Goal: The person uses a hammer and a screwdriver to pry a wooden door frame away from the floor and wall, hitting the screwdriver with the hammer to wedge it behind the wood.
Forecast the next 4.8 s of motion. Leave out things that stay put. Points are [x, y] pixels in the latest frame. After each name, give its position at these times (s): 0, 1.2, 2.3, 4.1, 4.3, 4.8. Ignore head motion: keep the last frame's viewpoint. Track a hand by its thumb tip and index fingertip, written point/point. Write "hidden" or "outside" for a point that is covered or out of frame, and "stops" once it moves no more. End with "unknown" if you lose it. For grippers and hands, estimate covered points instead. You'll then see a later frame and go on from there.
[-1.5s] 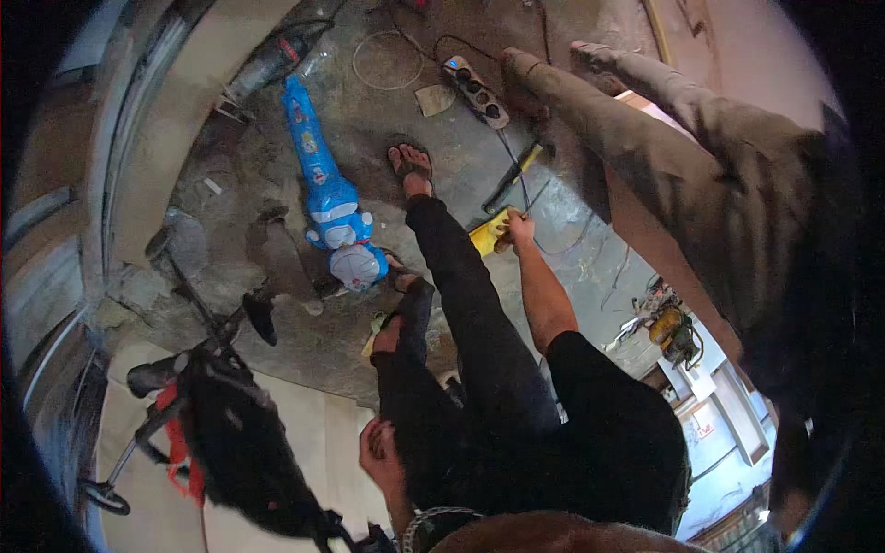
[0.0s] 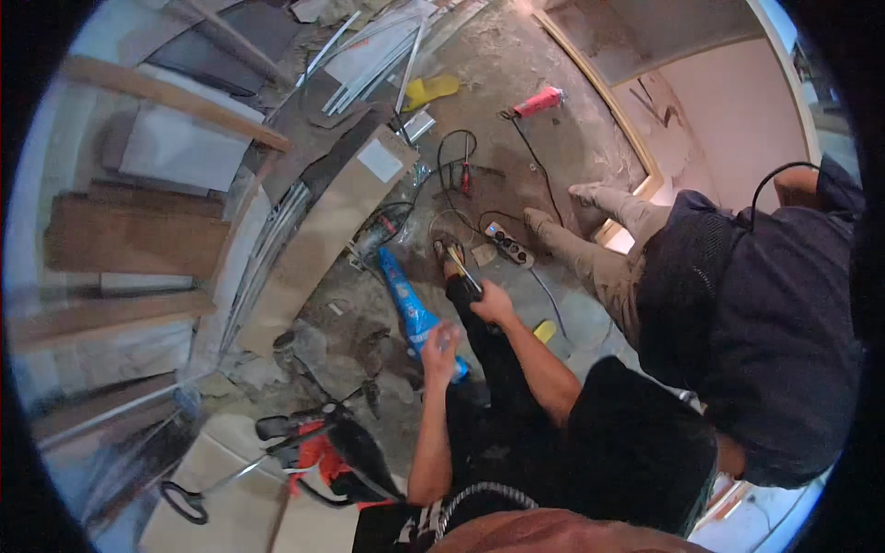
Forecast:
claw hammer with yellow and black handle: [465, 274] [524, 67] [531, 90] [584, 138] stops
screwdriver with dark and orange handle: hidden hidden outside [537, 117] [553, 97] [588, 52]
left hand: [455, 327]/[446, 320] outside outside [531, 115]/[542, 128] [556, 113]/[557, 122] [610, 82]/[602, 84]
right hand: [472, 301]/[480, 286] [536, 88]/[542, 93] [508, 79]/[497, 90] [557, 124]/[560, 135] [563, 127]/[563, 137] [569, 136]/[565, 136]

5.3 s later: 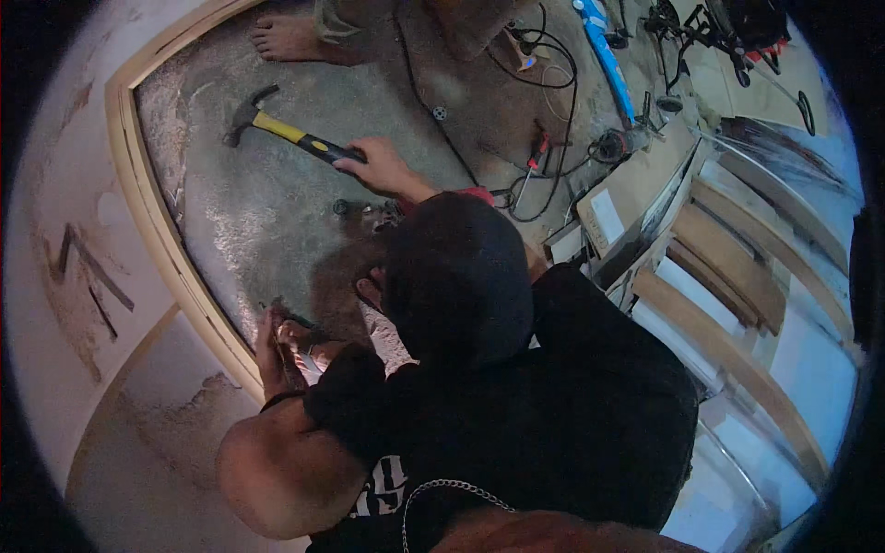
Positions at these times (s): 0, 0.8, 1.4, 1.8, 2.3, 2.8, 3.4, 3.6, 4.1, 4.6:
screwdriver with dark and orange handle: [288, 353] [243, 213] [229, 225] [232, 243] [227, 251] [221, 284] stops
red angle grinder: [415, 207] [476, 225] [473, 211] [435, 191] [434, 194] [442, 201] stops
left hand: [263, 317]/[270, 306] [271, 219]/[262, 210] [261, 234]/[241, 220] [237, 262]/[216, 249] [236, 264]/[216, 250] [326, 143]/[315, 123] [506, 23]/[494, 5] [498, 18]/[483, 3] [484, 12]/outside [491, 10]/outside
right hand: [335, 168]/[342, 151] [496, 244]/[495, 209] [483, 222]/[483, 190] [444, 206]/[444, 175] [448, 209]/[445, 178] [550, 33]/[554, 21] outside outside [472, 1]/outside outside

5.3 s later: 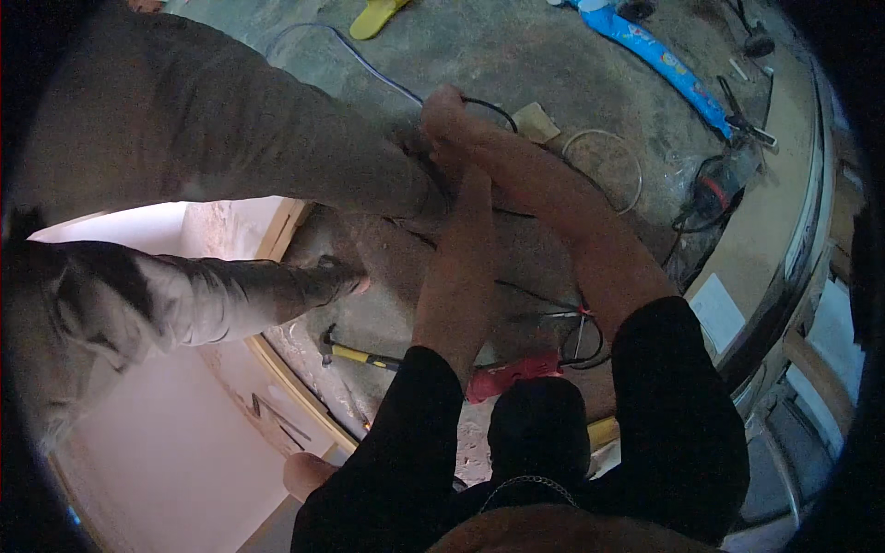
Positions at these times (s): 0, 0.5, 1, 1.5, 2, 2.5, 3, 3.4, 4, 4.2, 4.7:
claw hammer with yellow and black handle: [364, 357] [364, 357] [364, 357] [364, 357] [372, 362] [367, 359] [355, 372] [321, 396] [266, 378] [298, 400] [298, 377]
screwdriver with dark and orange handle: [369, 423] [369, 423] [369, 423] [369, 423] [376, 414] [357, 426] [319, 460] [292, 431] [300, 395] [303, 402] [302, 391]
black power plug with cord: hidden [418, 112] [547, 63] [603, 139] hidden hidden hidden hidden hidden hidden hidden
left hand: [482, 120]/[448, 119] [486, 120]/[442, 117] [465, 120]/[437, 116] [365, 438]/[359, 408] [381, 428]/[372, 419] [360, 439]/[363, 428] [318, 471]/[315, 462] [278, 434]/[276, 428] [296, 406]/[297, 402] [294, 398]/[291, 397] [291, 394]/[292, 393]
right hand: [439, 138]/[441, 122] [412, 111]/[413, 107] [541, 70]/[550, 84] [619, 155]/[612, 143] [411, 364]/[398, 346] [401, 367]/[395, 346] [372, 376]/[378, 362] [334, 399]/[338, 388] [225, 389]/[229, 370] [258, 397]/[260, 384] [295, 383]/[289, 364]

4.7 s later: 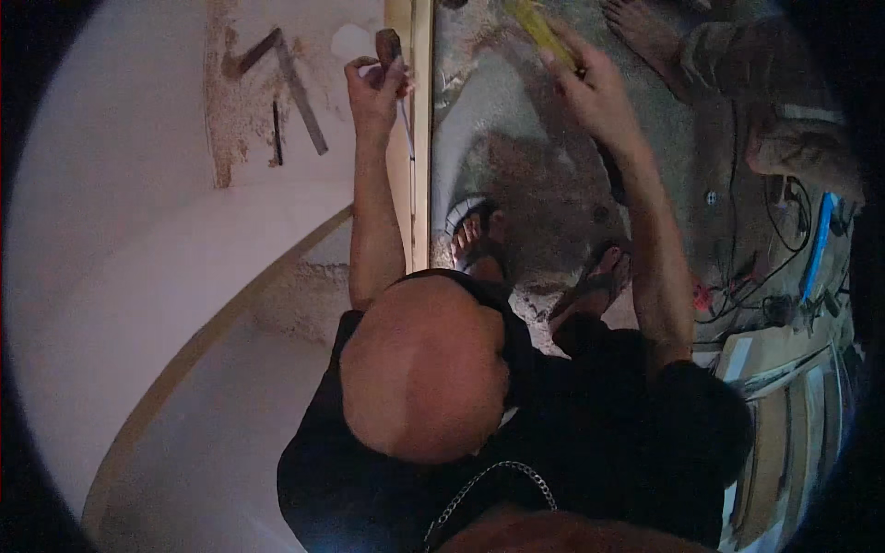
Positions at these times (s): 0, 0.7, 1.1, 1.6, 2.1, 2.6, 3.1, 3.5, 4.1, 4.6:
claw hammer with yellow and black handle: [564, 58] [520, 41] outside [504, 1] [591, 14] [536, 13] [577, 38] [570, 60] [549, 71] [540, 82]
screwdriver with dark and orange handle: [396, 72] [394, 62] [402, 51] [400, 53] [412, 50] [397, 61] [397, 88] [398, 98] [376, 150] [372, 120]
left hand: [395, 59]/[379, 61] [411, 44]/[409, 55] [420, 42]/[415, 59] [422, 47]/[415, 61] [434, 46]/[426, 56] [418, 56]/[412, 76] [421, 78]/[418, 98] [422, 89]/[417, 106] [401, 123]/[397, 138] [346, 98]/[370, 103]
right hand: [542, 56]/[546, 28] [499, 19]/[492, 3] outside outside outside outside outside [479, 23]/[457, 8] [532, 33]/[523, 21] [522, 47]/[511, 28]

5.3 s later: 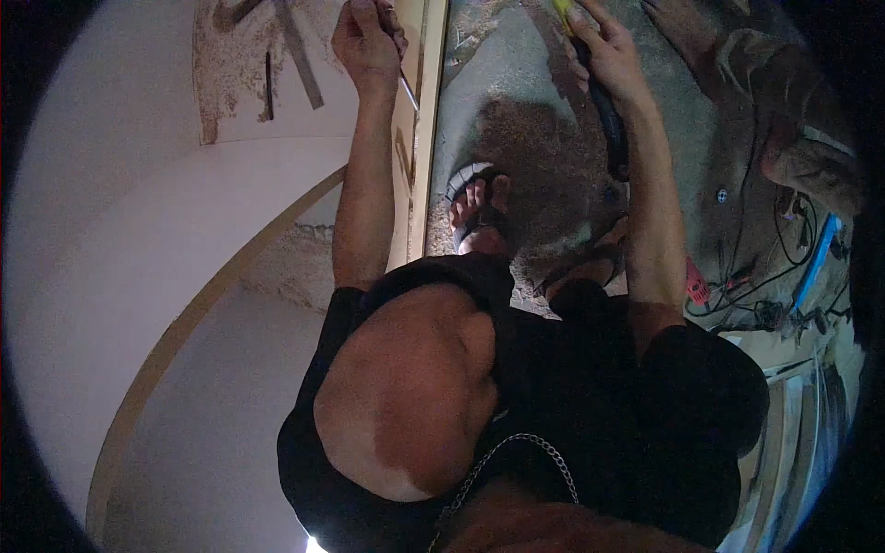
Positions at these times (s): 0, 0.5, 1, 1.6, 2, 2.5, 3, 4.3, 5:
claw hammer with yellow and black handle: [582, 50] [601, 50] [600, 42] [603, 39] [620, 27] [623, 37] [622, 30] [614, 63] [566, 56]
screwdriver with dark and orange handle: [393, 48] [396, 19] [407, 20] [418, 18] [414, 17] [411, 21] [420, 19] [401, 30] [357, 101]
left hand: outside/[386, 13] outside outside/[414, 2] outside/[421, 17] outside/[420, 18] outside/[420, 20] outside/[424, 20] [426, 12]/[413, 28] [348, 59]/[344, 68]
right hand: [572, 16]/outside outside outside outside outside outside outside outside [555, 17]/outside

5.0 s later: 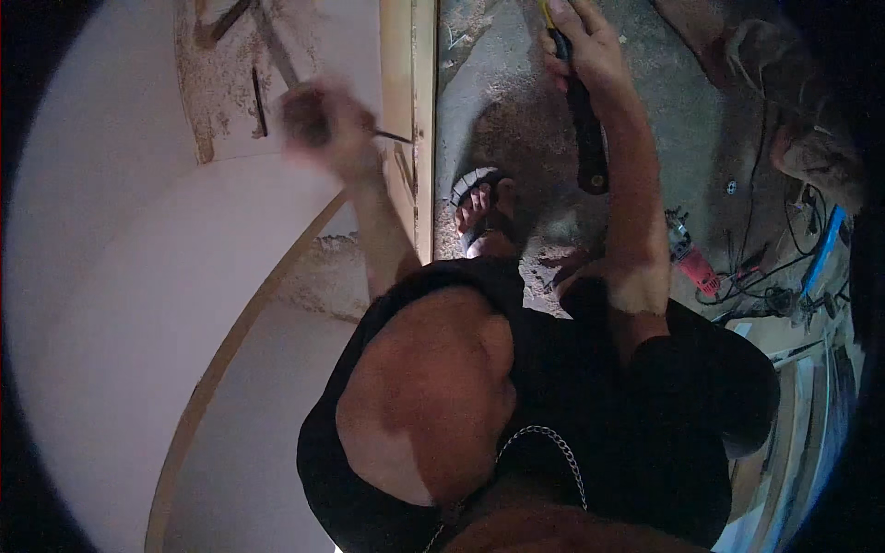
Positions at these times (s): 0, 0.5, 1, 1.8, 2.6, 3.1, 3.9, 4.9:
claw hammer with yellow and black handle: [564, 53] [573, 50] [575, 52] [601, 8] [613, 19] [615, 57] [620, 71] [598, 54]
screwdriver with dark and orange handle: [346, 124] [335, 96] [350, 74] [380, 25] [393, 26] [388, 31] [394, 27] [390, 36]
left hand: [331, 82]/[328, 91] [336, 41]/[327, 61] [346, 23]/[342, 42] outside/[384, 18] [423, 4]/[406, 26] [422, 10]/[409, 29] [422, 15]/[409, 35] [420, 23]/[408, 40]
right hand: [550, 11]/outside [568, 21]/outside [566, 20]/outside outside outside outside outside outside

